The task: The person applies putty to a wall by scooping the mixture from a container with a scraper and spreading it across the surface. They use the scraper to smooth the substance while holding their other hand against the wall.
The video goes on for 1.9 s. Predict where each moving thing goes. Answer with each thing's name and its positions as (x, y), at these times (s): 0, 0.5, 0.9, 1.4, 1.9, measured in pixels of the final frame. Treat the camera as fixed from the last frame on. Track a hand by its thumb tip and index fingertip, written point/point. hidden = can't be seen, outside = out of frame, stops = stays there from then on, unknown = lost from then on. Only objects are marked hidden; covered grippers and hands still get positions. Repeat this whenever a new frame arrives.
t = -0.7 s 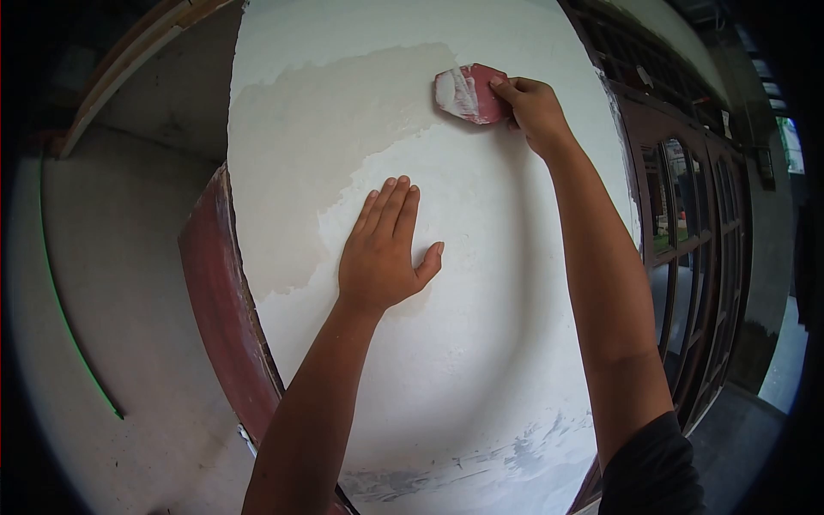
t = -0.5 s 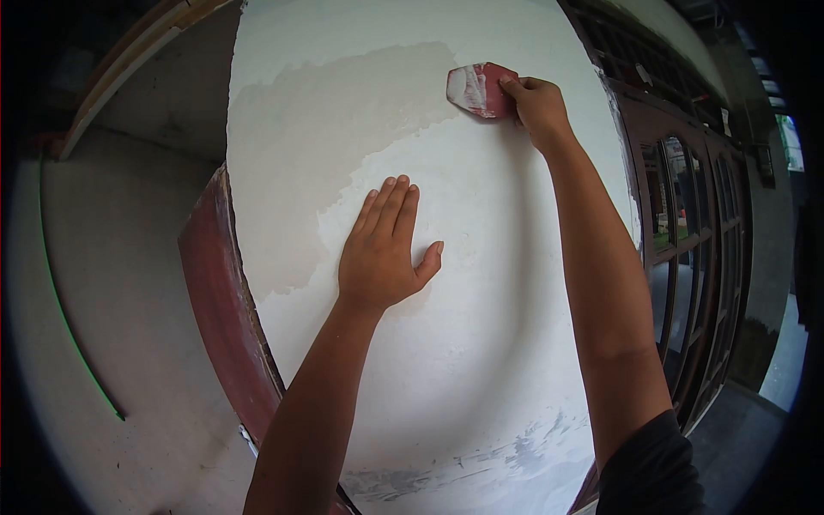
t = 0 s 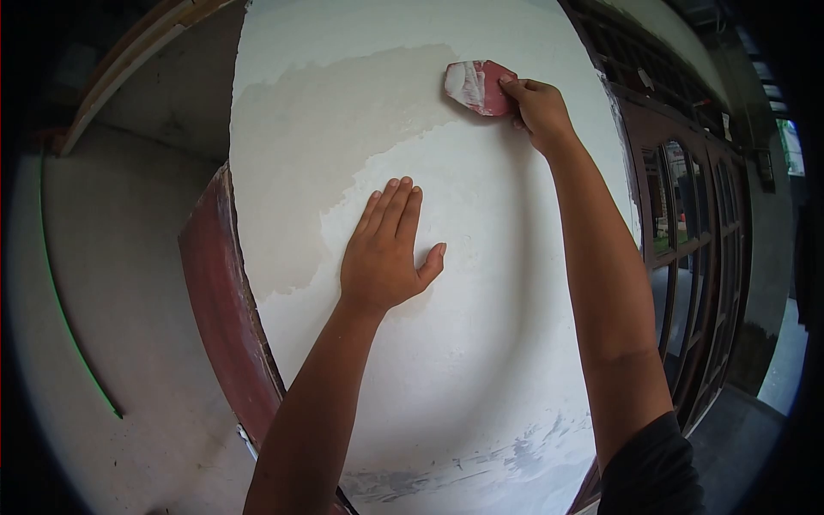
red plastic putty scraper: (479, 88) (476, 99) (474, 102) (472, 102) (465, 107)
right hand: (501, 74)/(499, 94) (496, 86)/(499, 101) (500, 90)/(503, 106) (492, 89)/(494, 106) (484, 92)/(490, 107)

